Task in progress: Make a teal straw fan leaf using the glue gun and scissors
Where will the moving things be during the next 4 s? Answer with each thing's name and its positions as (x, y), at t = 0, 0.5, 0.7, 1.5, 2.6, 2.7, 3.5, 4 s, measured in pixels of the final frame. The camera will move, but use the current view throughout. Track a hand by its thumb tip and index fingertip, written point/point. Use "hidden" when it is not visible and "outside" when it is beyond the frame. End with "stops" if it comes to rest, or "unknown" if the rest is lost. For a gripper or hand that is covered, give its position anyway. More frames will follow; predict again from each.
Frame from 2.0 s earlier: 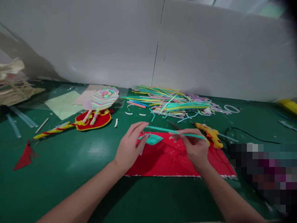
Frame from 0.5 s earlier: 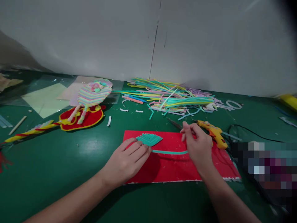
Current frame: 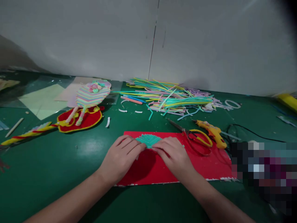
teal straw strip: (158, 149) (166, 144) (164, 149) (152, 151) stops
left hand: (142, 150)/(146, 148) (121, 127)/(126, 122) (142, 160)/(150, 148) (154, 182)/(147, 153) (152, 182)/(144, 149) (152, 181)/(144, 149) (143, 143)/(148, 141) (127, 116)/(126, 117)
right hand: (154, 149)/(152, 149) (163, 142)/(162, 141) (162, 147)/(161, 150) (151, 150)/(150, 151) (155, 154)/(153, 153) stops

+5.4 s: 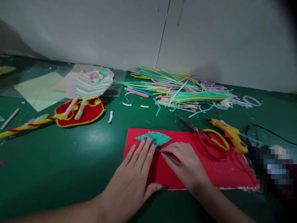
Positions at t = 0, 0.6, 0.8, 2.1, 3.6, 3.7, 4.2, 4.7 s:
teal straw strip: (162, 153) (162, 153) (162, 153) (155, 149) (162, 145) (163, 145) stops
left hand: (165, 184)/(156, 147) (164, 186)/(153, 146) (162, 182)/(153, 145) (163, 182)/(155, 146) (159, 181)/(160, 150) stops
right hand: (164, 154)/(161, 153) (163, 155)/(161, 153) (163, 153)/(161, 152) (163, 148)/(158, 147) (178, 152)/(167, 143) (178, 151)/(168, 141) (174, 155)/(165, 142) (172, 156)/(164, 142)

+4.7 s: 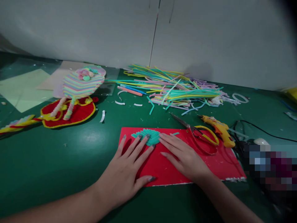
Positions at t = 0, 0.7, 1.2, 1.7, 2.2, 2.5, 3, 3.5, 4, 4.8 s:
teal straw fan leaf: (149, 136) (149, 136) (149, 136) (149, 136) (151, 137) (151, 137) (146, 122) (148, 120) stops
yellow hot glue gun: (220, 128) (220, 128) (218, 127) (230, 121) (200, 136) (186, 136) (191, 127) (184, 130) (182, 131) (185, 130)
left hand: (153, 179)/(154, 148) (152, 179)/(155, 149) (139, 143)/(146, 135) (135, 126)/(138, 126) (147, 132)/(152, 131) (143, 135)/(147, 130) (142, 127)/(141, 122) (145, 124)/(145, 122) (148, 126)/(145, 122) (148, 126)/(146, 123)
right hand: (165, 153)/(157, 140) (173, 145)/(164, 134) (226, 131)/(228, 134) (229, 124)/(232, 128) (190, 148)/(205, 139) (180, 146)/(193, 139) (180, 138)/(193, 130) (180, 140)/(182, 138) (180, 141)/(181, 137) (183, 140)/(184, 137)

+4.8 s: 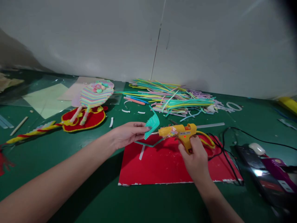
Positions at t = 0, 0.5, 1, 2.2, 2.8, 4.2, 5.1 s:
teal straw fan leaf: (152, 125) (152, 125) (152, 126) (149, 131) (151, 136) (151, 140) (149, 140)
yellow hot glue gun: (182, 133) (187, 131) (190, 130) (208, 133) stops
left hand: (151, 130)/(149, 127) (151, 130)/(149, 128) (152, 131)/(150, 129) (147, 132)/(145, 131) (149, 136)/(147, 136) (148, 139)/(147, 138) (141, 140)/(143, 138)
right hand: (181, 142)/(182, 140) (184, 141)/(186, 141) (187, 139)/(189, 141) (169, 141)/(165, 140) (161, 143)/(159, 144) (160, 144)/(158, 145) (160, 145)/(156, 145)

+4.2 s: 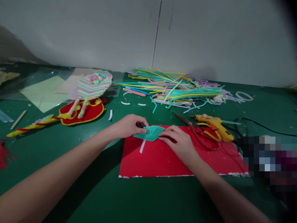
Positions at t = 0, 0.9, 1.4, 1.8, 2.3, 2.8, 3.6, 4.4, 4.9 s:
left hand: (148, 132)/(148, 131) (140, 132)/(143, 131) (135, 135)/(137, 135) (134, 135)/(136, 136) (133, 136)/(135, 135) (133, 137)/(136, 133) (149, 140)/(150, 139) stops
right hand: (161, 137)/(159, 138) (161, 138)/(157, 138) (158, 142)/(152, 139) (158, 143)/(151, 140) (159, 143)/(151, 140) (160, 140)/(155, 136) (163, 136)/(159, 135) (163, 137)/(158, 138) (186, 122)/(183, 121)

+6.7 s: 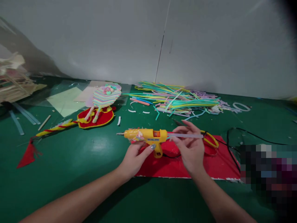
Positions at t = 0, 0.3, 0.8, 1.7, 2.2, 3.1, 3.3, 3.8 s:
yellow hot glue gun: (149, 137) (152, 137) (152, 138) (192, 121) (203, 119) (187, 128) stops
left hand: (155, 144)/(159, 143) (156, 147)/(157, 150) (156, 147)/(158, 150) (150, 146)/(155, 137) (150, 141)/(156, 134) (150, 135)/(161, 129) (150, 134)/(161, 129) (151, 134)/(158, 128)
right hand: (172, 137)/(181, 123) (173, 139)/(174, 138) (173, 135)/(175, 137) (198, 124)/(191, 124) (210, 120)/(200, 124) (181, 137)/(187, 134) (180, 140)/(186, 136) (182, 138)/(186, 133)

